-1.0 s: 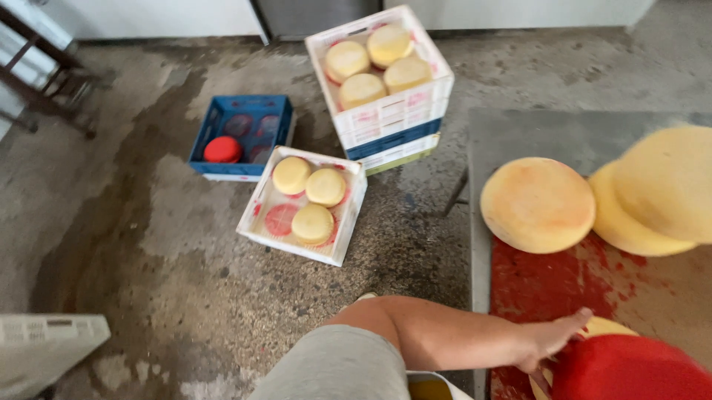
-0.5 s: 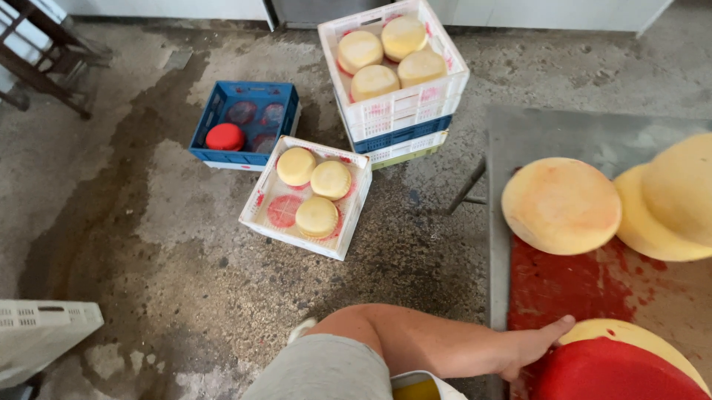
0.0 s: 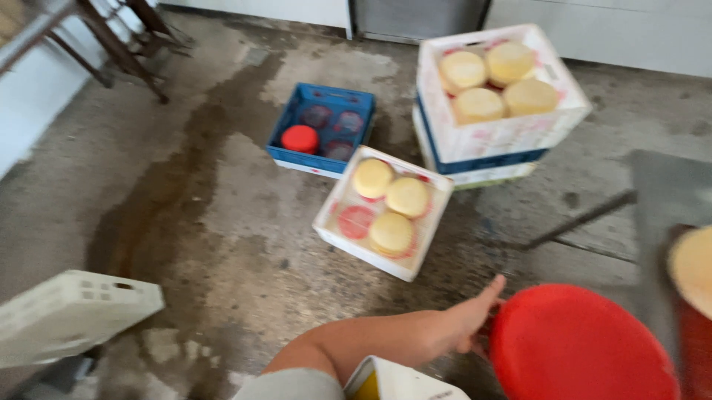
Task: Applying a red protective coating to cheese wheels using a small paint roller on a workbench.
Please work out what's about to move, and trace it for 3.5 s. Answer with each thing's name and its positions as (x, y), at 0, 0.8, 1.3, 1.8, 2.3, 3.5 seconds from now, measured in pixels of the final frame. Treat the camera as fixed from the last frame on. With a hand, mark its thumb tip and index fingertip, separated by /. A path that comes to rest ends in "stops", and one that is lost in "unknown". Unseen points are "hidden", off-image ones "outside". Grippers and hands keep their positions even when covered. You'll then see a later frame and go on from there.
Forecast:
red-coated cheese wheel: (581, 351) (245, 162) (259, 89) (300, 95) (331, 129) (345, 134)
left hand: (499, 273)/(519, 308) (176, 147)/(216, 160) (219, 62)/(236, 83) (289, 69)/(291, 81) (330, 107)/(328, 119) (371, 166)/(373, 160)

